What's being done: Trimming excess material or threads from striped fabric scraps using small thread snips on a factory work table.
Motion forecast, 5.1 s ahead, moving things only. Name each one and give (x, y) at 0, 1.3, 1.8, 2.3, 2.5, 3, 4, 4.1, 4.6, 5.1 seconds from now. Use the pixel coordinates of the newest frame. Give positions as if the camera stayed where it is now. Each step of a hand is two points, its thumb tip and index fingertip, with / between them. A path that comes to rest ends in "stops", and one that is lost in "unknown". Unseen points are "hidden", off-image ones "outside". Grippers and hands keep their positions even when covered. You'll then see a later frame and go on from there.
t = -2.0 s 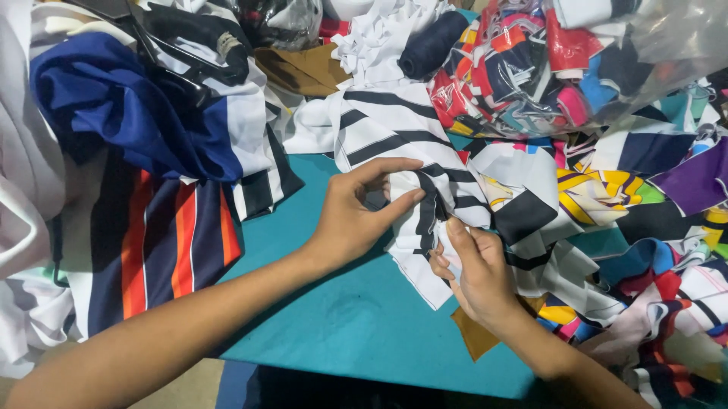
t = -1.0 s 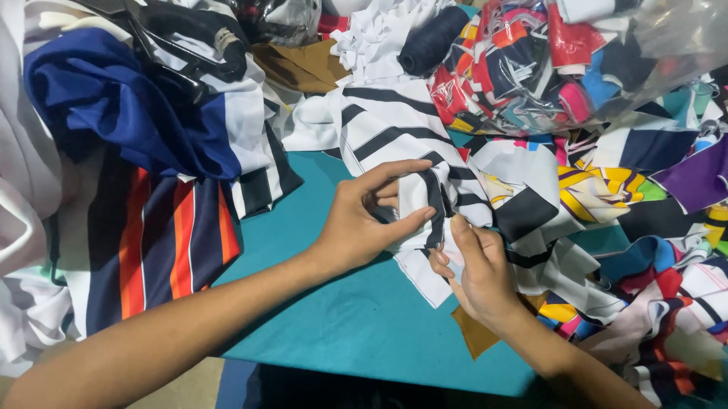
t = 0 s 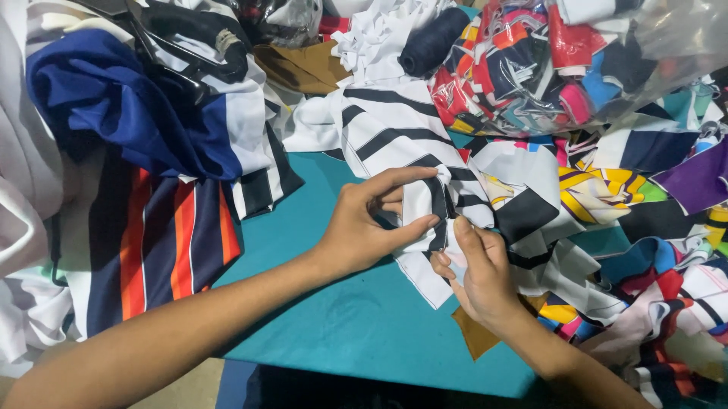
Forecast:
thread snips with white-wrapped handle: (452, 233) (453, 231) (453, 230) (445, 234) (460, 229) (476, 219) (490, 222) (486, 221) (497, 220) (493, 216)
left hand: (431, 220)/(434, 173) (435, 226)/(440, 175) (434, 225)/(440, 176) (416, 191)/(417, 157) (419, 195)/(414, 144) (421, 191)/(442, 167) (395, 161)/(369, 115) (384, 144)/(374, 126) (405, 154)/(428, 202) (429, 214)/(407, 148)
right hand: (459, 222)/(435, 243) (461, 218)/(443, 247) (460, 217)/(443, 249) (455, 220)/(435, 247) (455, 224)/(435, 222) (448, 227)/(442, 207) (476, 214)/(454, 214) (477, 217)/(439, 186) (491, 211)/(470, 229) (482, 218)/(472, 220)

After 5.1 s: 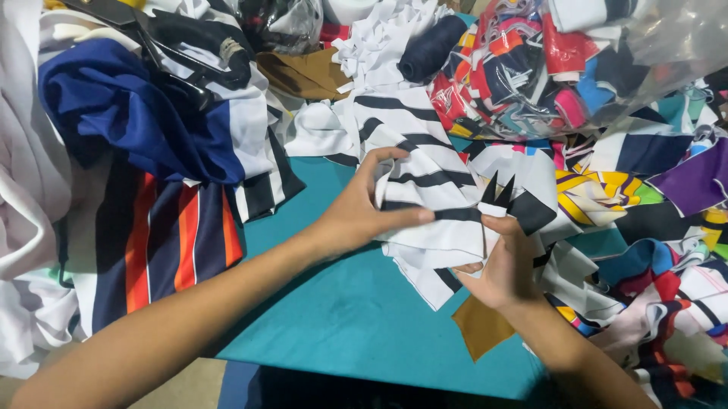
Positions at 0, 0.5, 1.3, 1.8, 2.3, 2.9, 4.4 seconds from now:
white fabric with black stripes: (421, 176) (423, 179) (415, 174) (407, 170) (415, 171) stops
thread snips with white-wrapped handle: (491, 219) (479, 225) (473, 233) (458, 235) (462, 231) (454, 230) (457, 239)
left hand: (428, 217)/(406, 153) (409, 174)/(421, 151) (413, 212)/(441, 214) (418, 218)/(434, 184) (408, 217)/(421, 213) (413, 217)/(432, 200) (418, 226)/(442, 206)
right hand: (480, 221)/(471, 223) (449, 220)/(445, 224) (438, 232)/(445, 245) (451, 235)/(444, 226) (438, 229)/(430, 218) (448, 232)/(440, 234) (439, 235)/(435, 252)

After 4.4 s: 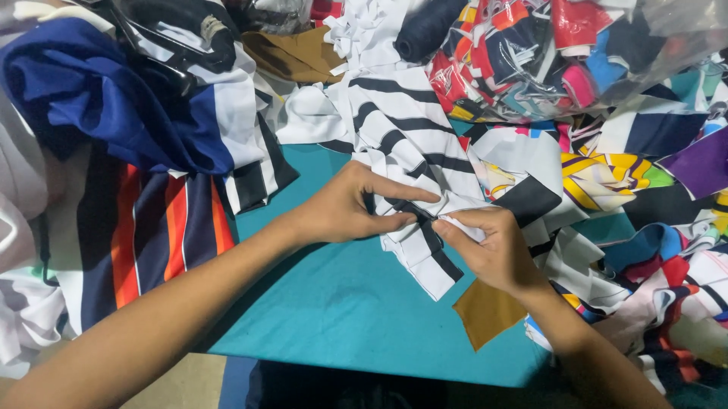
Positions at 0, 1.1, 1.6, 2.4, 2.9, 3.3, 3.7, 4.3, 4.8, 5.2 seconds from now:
right hand: (440, 221)/(436, 239) (439, 220)/(457, 256) (438, 219)/(460, 256) (436, 216)/(461, 258) (434, 215)/(461, 255) (432, 213)/(456, 254) (430, 211)/(449, 252) (432, 211)/(454, 252) (435, 215)/(444, 252) (430, 209)/(455, 251)

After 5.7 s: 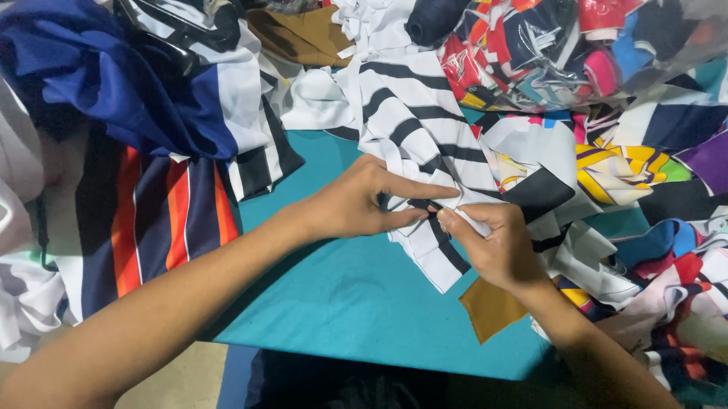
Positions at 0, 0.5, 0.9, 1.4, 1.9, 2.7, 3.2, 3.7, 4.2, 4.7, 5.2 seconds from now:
thread snips with white-wrapped handle: (466, 218) (466, 209) (464, 208) (474, 206) (475, 208) (476, 211) (483, 207) (473, 211) stops
left hand: (426, 210)/(456, 194) (413, 180)/(441, 130) (431, 199)/(440, 154) (437, 203)/(443, 184) (427, 203)/(447, 179) (441, 199)/(447, 165) (433, 206)/(460, 192) (423, 202)/(447, 163) (426, 205)/(441, 179) (429, 198)/(442, 184) (421, 187)/(436, 188)
right hand: (439, 204)/(457, 244) (469, 205)/(448, 199) (472, 196)/(444, 215) (478, 194)/(453, 209) (488, 201)/(459, 197) (486, 208)/(456, 204) (496, 193)/(461, 191) (459, 208)/(448, 196) (446, 218)/(448, 210) (449, 210)/(449, 201) (444, 217)/(443, 208)

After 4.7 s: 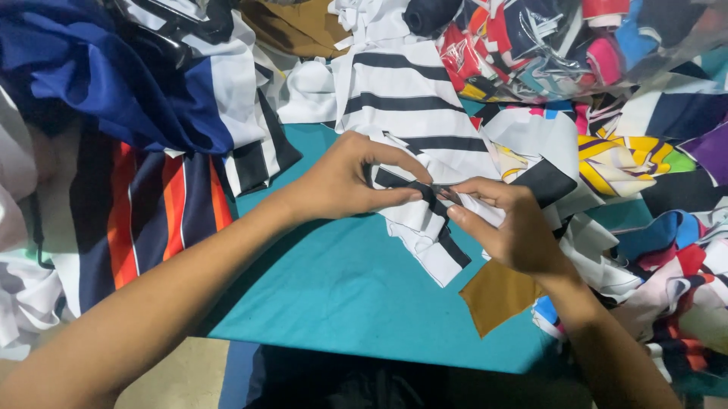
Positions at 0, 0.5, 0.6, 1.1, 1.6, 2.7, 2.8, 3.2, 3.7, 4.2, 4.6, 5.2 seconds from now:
thread snips with white-wrapped handle: (473, 206) (473, 209) (474, 209) (471, 210) (467, 218) stops
left hand: (426, 194)/(439, 179) (419, 183)/(434, 184) (421, 189)/(437, 185) (414, 194)/(438, 178) (413, 201)/(439, 188) (413, 210)/(442, 195) (414, 210)/(441, 194) (414, 212)/(442, 194) stops
right hand: (447, 205)/(447, 196) (442, 213)/(441, 203) (442, 216)/(439, 203) (450, 209)/(444, 205) (445, 216)/(439, 216) (445, 219)/(438, 225) (443, 219)/(437, 224) (444, 217)/(442, 227) stops

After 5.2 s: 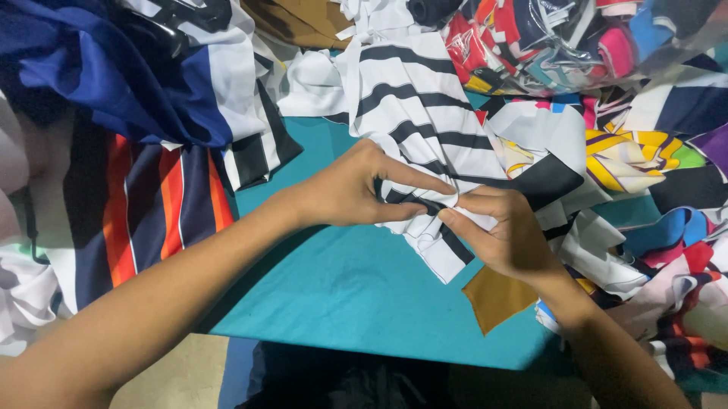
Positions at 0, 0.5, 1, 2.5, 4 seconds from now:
left hand: (424, 207)/(452, 191) (425, 208)/(452, 191) (427, 208)/(454, 191) (427, 210)/(457, 191) (433, 210)/(462, 176)
right hand: (444, 211)/(448, 227) (443, 210)/(454, 230) (441, 211)/(454, 234) (438, 210)/(470, 242) (438, 203)/(453, 231)

